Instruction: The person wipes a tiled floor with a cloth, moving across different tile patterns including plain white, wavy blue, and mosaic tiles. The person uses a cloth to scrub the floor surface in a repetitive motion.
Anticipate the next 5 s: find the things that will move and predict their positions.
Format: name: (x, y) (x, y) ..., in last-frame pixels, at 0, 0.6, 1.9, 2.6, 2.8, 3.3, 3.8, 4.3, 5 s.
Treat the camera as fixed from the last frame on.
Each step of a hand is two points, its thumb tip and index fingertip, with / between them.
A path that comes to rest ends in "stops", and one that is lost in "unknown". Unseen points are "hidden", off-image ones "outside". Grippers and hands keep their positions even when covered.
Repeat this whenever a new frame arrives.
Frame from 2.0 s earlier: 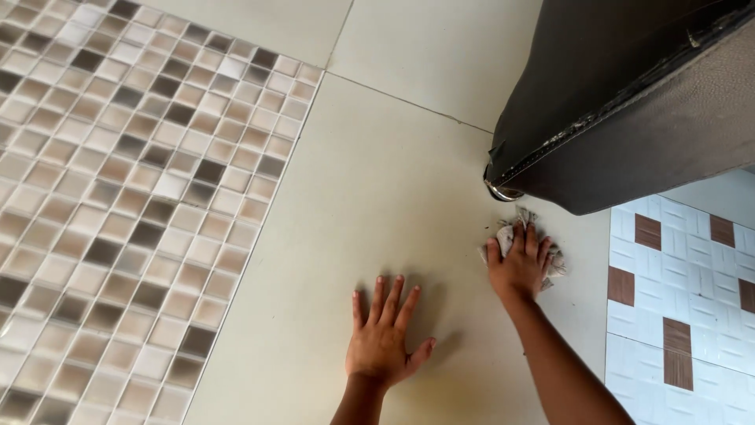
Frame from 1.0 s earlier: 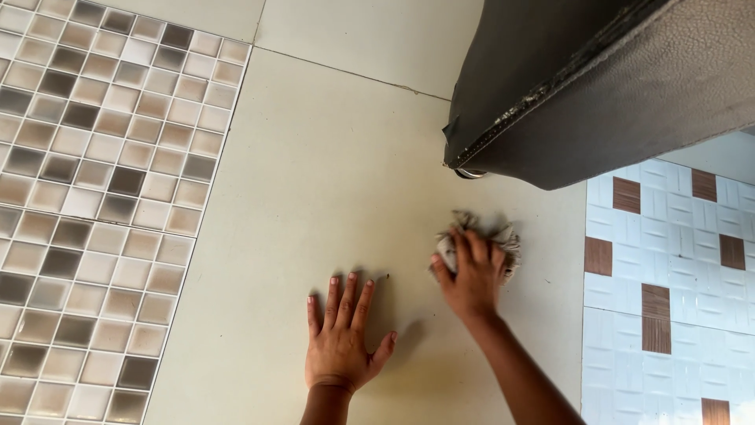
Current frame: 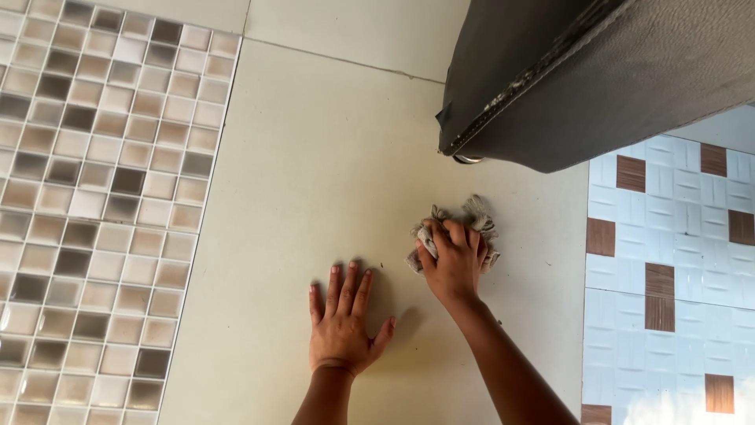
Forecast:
gray frayed cloth: (455, 236) (435, 255) (431, 233) (428, 233) (412, 267) (424, 246) (417, 196) (345, 184) (378, 140)
left hand: (391, 319)/(367, 267) (395, 317)/(368, 263) (391, 313)/(367, 270) (389, 313)/(366, 270) (388, 317)/(362, 267) (387, 314)/(361, 265) (387, 311)/(361, 264) (376, 303)/(356, 265) (375, 302)/(355, 264)
right hand: (420, 244)/(429, 225) (396, 287)/(394, 265) (395, 258)/(395, 238) (396, 254)/(399, 239) (384, 296)/(388, 280) (397, 273)/(416, 223) (398, 217)/(409, 181) (337, 224)/(321, 192) (345, 172)/(361, 124)

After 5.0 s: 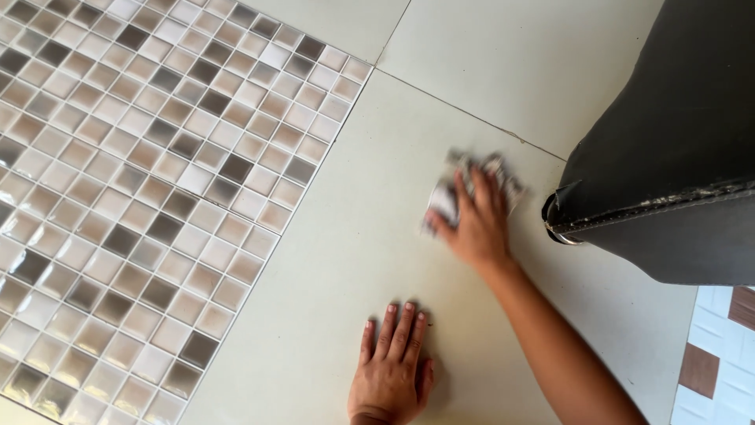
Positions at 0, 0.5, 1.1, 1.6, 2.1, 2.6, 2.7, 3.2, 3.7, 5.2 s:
gray frayed cloth: (474, 192) (465, 238) (514, 274) (472, 317) (606, 334) (590, 421) outside outside outside outside
left hand: (429, 359)/(419, 311) (430, 358)/(419, 310) (430, 357)/(419, 308) (442, 380)/(425, 313) (443, 422)/(412, 319) outside/(398, 357) outside/(384, 370) outside/(406, 410) outside outside
right hand: (431, 214)/(460, 172) (429, 265)/(449, 226) (486, 304)/(506, 265) (432, 356)/(447, 328) (568, 325)/(602, 307) outside/(575, 404) outside/(603, 401) outside outside outside

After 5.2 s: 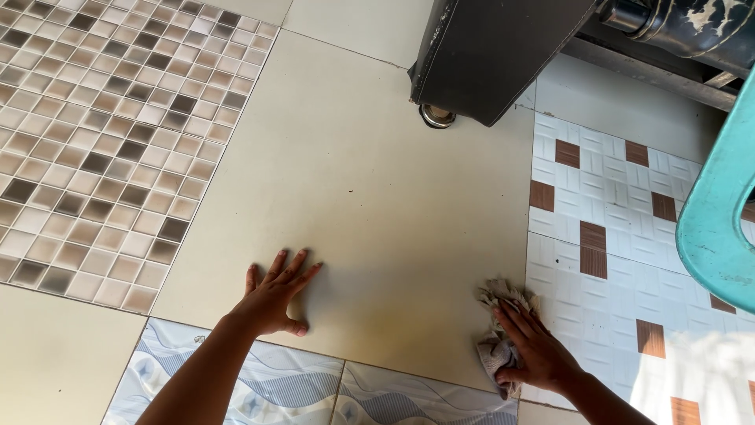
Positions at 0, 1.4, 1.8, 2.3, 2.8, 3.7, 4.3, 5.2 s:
gray frayed cloth: (505, 333) (380, 249) (372, 253) (396, 247) (429, 215) (399, 236) (393, 231) (391, 146)
right hand: (495, 383)/(495, 305) (362, 284)/(363, 245) (354, 302)/(364, 251) (375, 289)/(384, 249) (402, 239)/(417, 214) (393, 276)/(391, 241) (388, 265)/(385, 230) (371, 164)/(387, 138)

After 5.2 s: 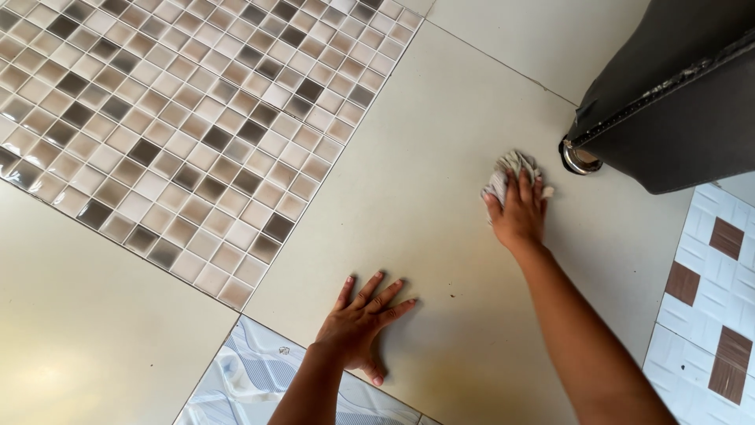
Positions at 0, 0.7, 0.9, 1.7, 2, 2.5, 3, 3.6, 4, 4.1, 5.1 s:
gray frayed cloth: (514, 181) (496, 221) (420, 262) (481, 193) (408, 154) (441, 162) (438, 158) (420, 135) (379, 181) (412, 145) (373, 197)
left hand: (375, 393)/(415, 301) (376, 391)/(411, 300) (377, 378)/(405, 304) (332, 258)/(310, 217) (335, 265)/(310, 218) (335, 264)/(311, 219) (336, 263)/(313, 220) (321, 251)/(311, 219) (323, 252)/(299, 215) stops
right hand: (486, 196)/(510, 170) (461, 237)/(485, 212) (411, 304)/(410, 268) (455, 212)/(475, 189) (384, 181)/(397, 153) (407, 180)/(432, 155) (411, 157)/(448, 133) (395, 139)/(418, 108) (370, 205)/(364, 178) (396, 156)/(403, 126) (362, 229)/(367, 188)

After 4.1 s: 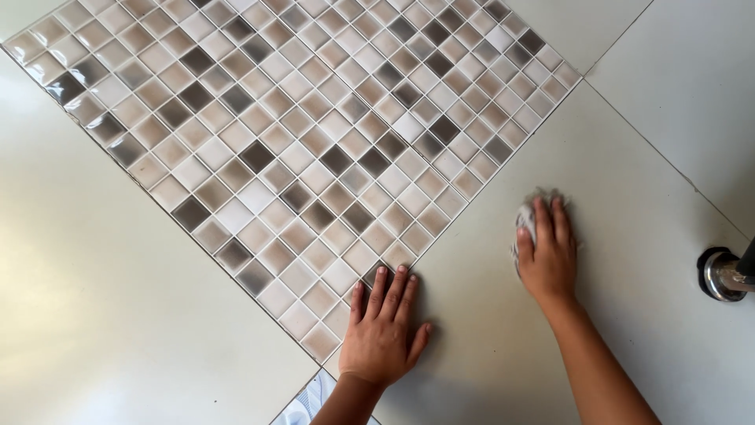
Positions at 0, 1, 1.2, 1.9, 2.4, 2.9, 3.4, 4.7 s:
gray frayed cloth: (541, 224) (485, 272) (543, 211) (504, 160) (488, 195) (406, 159) (385, 160) (486, 178)
right hand: (519, 231)/(536, 200) (464, 303)/(480, 259) (513, 219)/(545, 194) (470, 170)/(503, 141) (470, 216)/(479, 182) (385, 188)/(384, 150) (367, 195)/(356, 167) (459, 195)/(472, 164)

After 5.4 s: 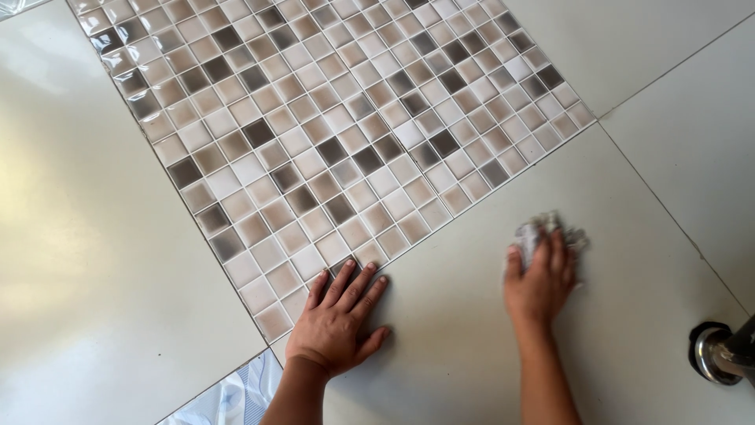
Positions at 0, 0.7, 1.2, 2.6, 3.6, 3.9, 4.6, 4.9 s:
gray frayed cloth: (549, 243) (607, 190) (563, 260) (517, 262) (314, 341) (251, 260) (298, 218) (388, 324)
left hand: (387, 328)/(384, 275) (386, 329)/(385, 277) (386, 328)/(386, 272) (385, 345)/(385, 281) (301, 359)/(312, 322) (283, 257)/(261, 221) (317, 239)/(285, 178) (398, 368)/(402, 303)
right hand: (508, 248)/(539, 225) (582, 189)/(606, 169) (535, 278)/(558, 249) (490, 264)/(508, 239) (419, 414)/(451, 386) (383, 423)/(444, 397) (379, 424)/(442, 400) outside/(440, 399)

